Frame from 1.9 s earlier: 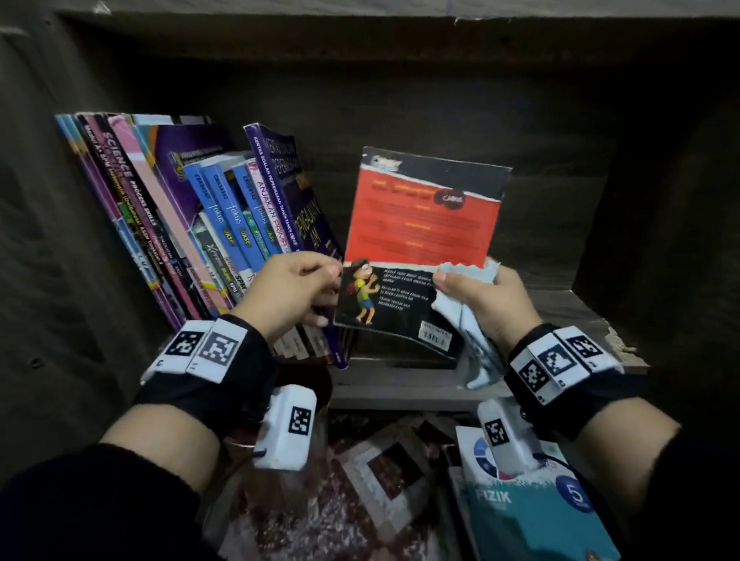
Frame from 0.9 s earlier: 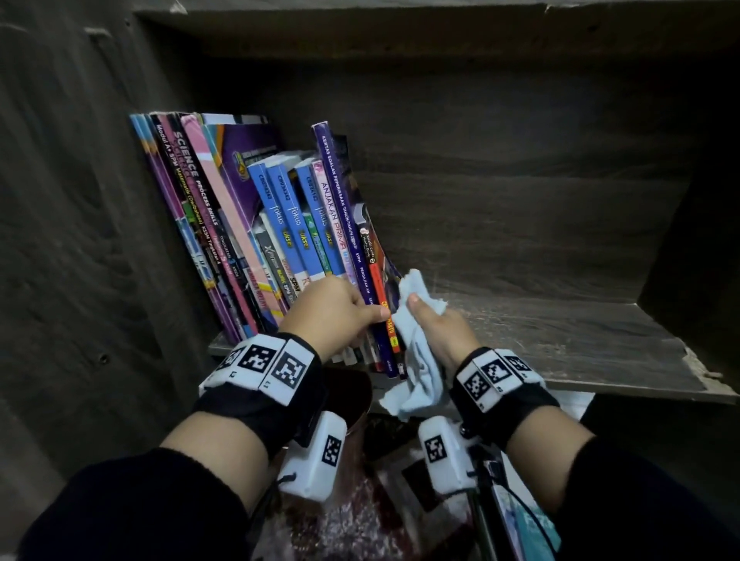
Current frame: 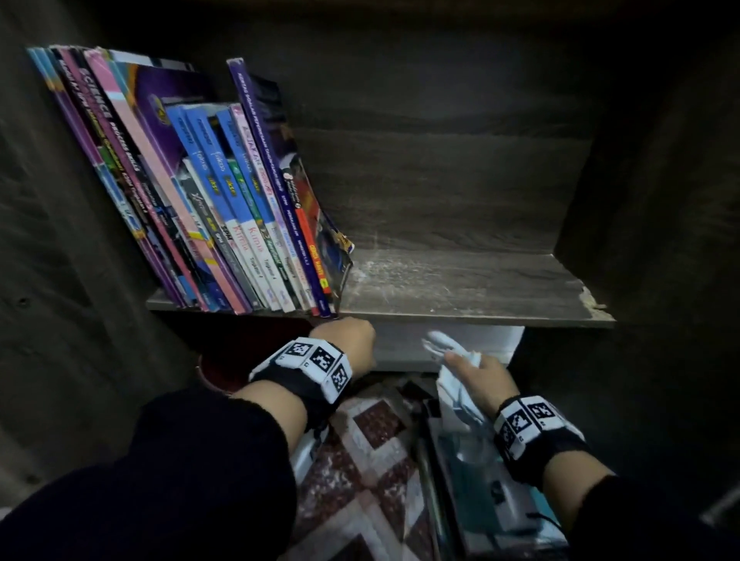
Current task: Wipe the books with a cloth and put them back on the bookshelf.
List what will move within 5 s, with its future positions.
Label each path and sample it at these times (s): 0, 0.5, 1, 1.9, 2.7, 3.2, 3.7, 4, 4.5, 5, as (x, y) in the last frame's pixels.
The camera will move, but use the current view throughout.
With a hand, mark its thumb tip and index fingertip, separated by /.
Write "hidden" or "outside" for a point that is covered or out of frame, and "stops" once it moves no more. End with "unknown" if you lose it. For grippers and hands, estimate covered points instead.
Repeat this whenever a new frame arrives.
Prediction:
light blue cloth: (457, 379) (498, 460) (494, 474) (536, 441) (421, 240) (422, 260) (441, 287) (437, 334) (557, 281) (499, 231)
teal and white PBD Plus physics book: (491, 480) (491, 480) (502, 461) (493, 448) (442, 286) (416, 244) (414, 230) (466, 216) (448, 233) (410, 231)
left hand: (371, 359)/(359, 359) (448, 442)/(442, 451) (451, 458)/(451, 453) (485, 433)/(495, 408) (394, 290)/(401, 251) (375, 264)/(387, 229) (385, 262)/(387, 213) (447, 316)/(444, 244) (366, 257)/(381, 268) (357, 252)/(363, 226)
right hand: (444, 352)/(444, 366) (485, 456)/(505, 448) (499, 457)/(501, 444) (530, 435)/(548, 434) (408, 256)/(435, 198) (420, 267)/(436, 222) (446, 250)/(476, 248) (411, 223)/(434, 203) (522, 192)/(498, 163) (472, 246)/(476, 225)

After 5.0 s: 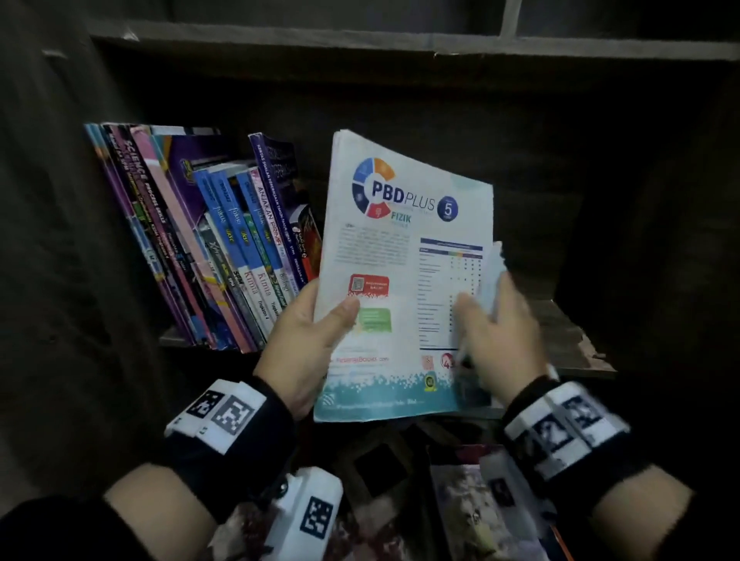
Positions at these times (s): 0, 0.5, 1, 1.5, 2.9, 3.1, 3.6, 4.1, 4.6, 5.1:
light blue cloth: (490, 283) (497, 281) (474, 274) (452, 279) (459, 314) (399, 318) (344, 345) (354, 343) (522, 468) (510, 518)
teal and white PBD Plus physics book: (405, 283) (416, 348) (419, 345) (415, 328) (437, 228) (388, 245) (326, 261) stops
small purple cartoon book: (476, 511) (476, 511) (476, 511) (476, 511) (476, 511) (476, 511) (476, 511) (476, 511) (476, 511) (497, 492)
left hand: (355, 302)/(362, 278) (390, 340)/(403, 330) (404, 347)/(422, 330) (392, 326)/(413, 311) (279, 234)/(288, 261) (299, 255)/(290, 275) (310, 295)/(299, 307) (324, 339)/(315, 348) (403, 465)/(400, 477) (466, 542)/(447, 541)
right hand: (465, 298)/(470, 276) (474, 290)/(500, 270) (456, 287)/(482, 260) (430, 306)/(459, 266) (441, 286)/(448, 285) (389, 296)/(393, 294) (327, 358)/(330, 293) (340, 359)/(339, 307) (509, 481)/(512, 453) (496, 528)/(520, 499)

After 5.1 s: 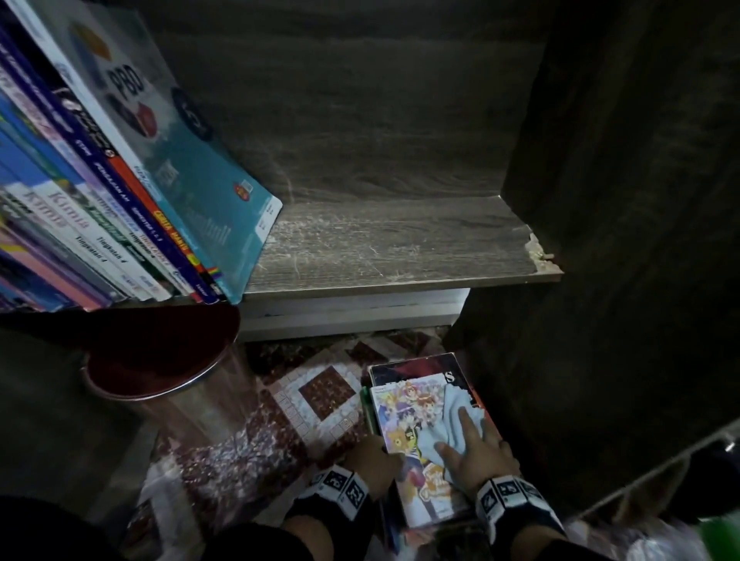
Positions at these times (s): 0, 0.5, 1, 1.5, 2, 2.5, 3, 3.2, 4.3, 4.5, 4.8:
light blue cloth: (451, 426) (393, 423) (386, 335) (361, 352) (447, 438) (316, 433) (305, 418) (437, 336) (240, 290) (317, 248) (263, 203)
small purple cartoon book: (421, 449) (383, 438) (290, 465) (244, 485) (311, 469) (277, 441) (264, 474) outside (182, 195) (197, 193) (197, 193)
left hand: (406, 459)/(386, 465) (379, 414)/(382, 395) (334, 387)/(343, 352) (304, 410)/(329, 364) (347, 428)/(323, 350) (266, 378)/(304, 358) (266, 415)/(307, 383) (306, 473)/(345, 421) (192, 270)/(158, 265) (217, 282)/(182, 278) (240, 284)/(192, 286)
right hand: (437, 438)/(461, 405) (380, 454)/(389, 414) (372, 370)/(379, 330) (352, 384)/(365, 324) (349, 482)/(353, 390) (264, 523)/(287, 409) (270, 519)/(274, 419) (402, 356)/(432, 293) (172, 253)/(202, 222) (303, 173)/(313, 188) (226, 159)/(255, 205)

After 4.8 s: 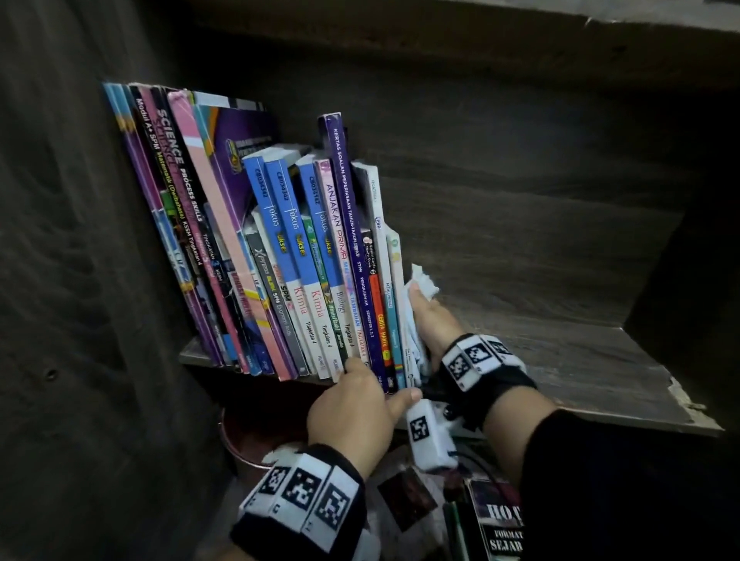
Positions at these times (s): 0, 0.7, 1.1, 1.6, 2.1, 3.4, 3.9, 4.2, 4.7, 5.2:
light blue cloth: (421, 307) (476, 404) outside outside outside (618, 490) (559, 560) outside outside outside
dark Hot Tips book: (503, 523) (503, 523) (503, 523) (503, 523) outside outside outside outside outside outside
left hand: (420, 384)/(368, 375) (400, 397)/(366, 431) (451, 539)/(434, 546) outside outside outside/(559, 500) (552, 549)/(560, 483) outside outside/(488, 473) (473, 499)/(486, 464)
right hand: (412, 272)/(402, 304) (464, 377)/(459, 381) (595, 542)/(592, 548) outside outside outside/(580, 466) outside/(532, 462) (616, 543)/(577, 490) (666, 534)/(619, 440) outside/(460, 546)

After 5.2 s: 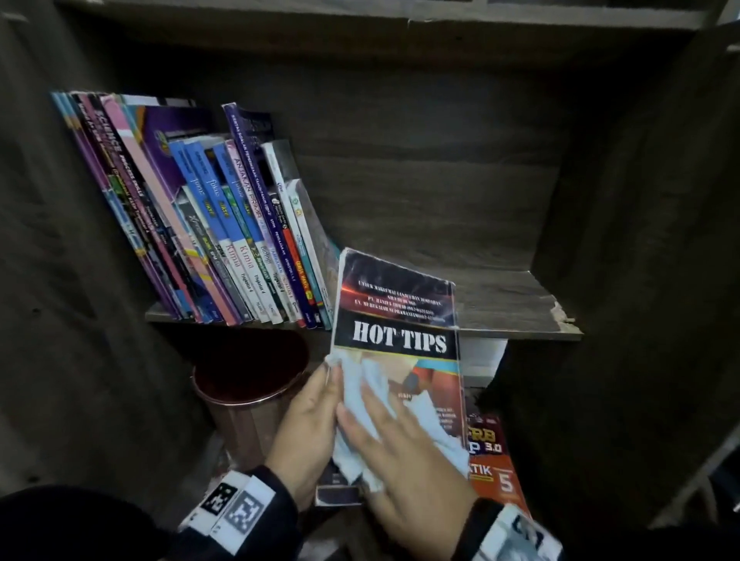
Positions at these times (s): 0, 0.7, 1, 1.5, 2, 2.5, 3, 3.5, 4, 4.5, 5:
light blue cloth: (376, 411) (478, 327) (412, 360) (464, 442) (443, 311) (355, 298) (352, 286) (386, 348) (470, 485) (479, 482) (534, 424)
dark Hot Tips book: (395, 376) (413, 389) (402, 377) (400, 305) (418, 224) (323, 238) stops
orange Superb mathematics book: (488, 474) (488, 474) (488, 474) (488, 474) (488, 474) (488, 474) (488, 474) (488, 474) (488, 474) (468, 445) (483, 438)
left hand: (343, 367)/(364, 353) (375, 382)/(390, 360) (372, 374)/(385, 353) (334, 294)/(353, 284) (308, 291)/(298, 310) (312, 303)/(300, 322) (338, 314)/(301, 338) (349, 355)/(322, 374) (405, 478)/(393, 484) (460, 496)/(443, 495) (464, 437)/(475, 417)
right hand: (366, 479)/(336, 400) (451, 355)/(462, 318) (389, 398)/(388, 345) (435, 394)/(412, 368) (410, 291)/(418, 290) (357, 264)/(348, 272) (344, 227)/(350, 264) (379, 313)/(372, 317) (466, 465)/(472, 462) (468, 497)/(473, 466) (523, 447)/(528, 416)

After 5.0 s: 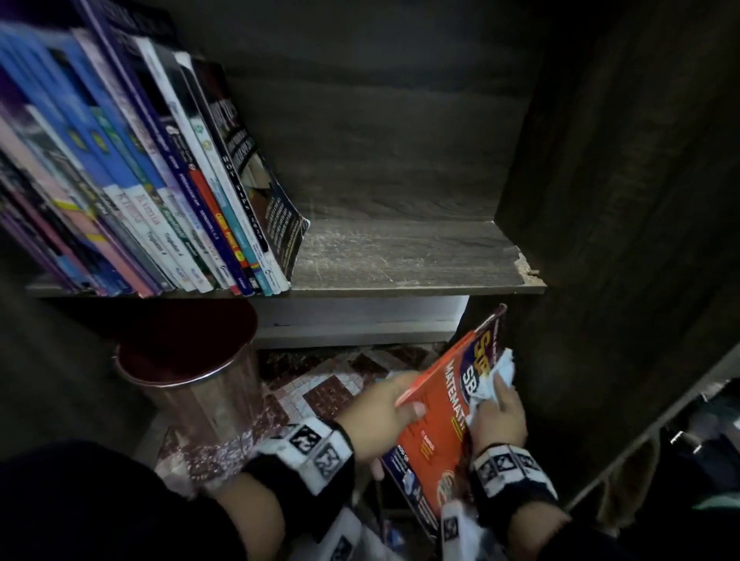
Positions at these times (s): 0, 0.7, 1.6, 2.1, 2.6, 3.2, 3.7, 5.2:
light blue cloth: (495, 379) (424, 294) (363, 311) (406, 306) (476, 253) (419, 399) (489, 303) (366, 300)
orange Superb mathematics book: (445, 422) (213, 479) (223, 316) (256, 333) (276, 436) hidden (272, 348) (256, 462)
left hand: (425, 404)/(437, 383) (307, 384)/(325, 347) (275, 346)/(282, 308) (287, 354)/(301, 317) (321, 400)/(334, 348) (376, 449)/(375, 366) (245, 355)/(282, 309) (295, 360)/(327, 341)
right hand: (484, 403)/(489, 371) (365, 338)/(370, 291) (324, 358)/(341, 302) (375, 329)/(402, 288) (447, 277)/(479, 240) (360, 331)/(371, 310) (401, 328)/(410, 281) (351, 329)/(374, 274)

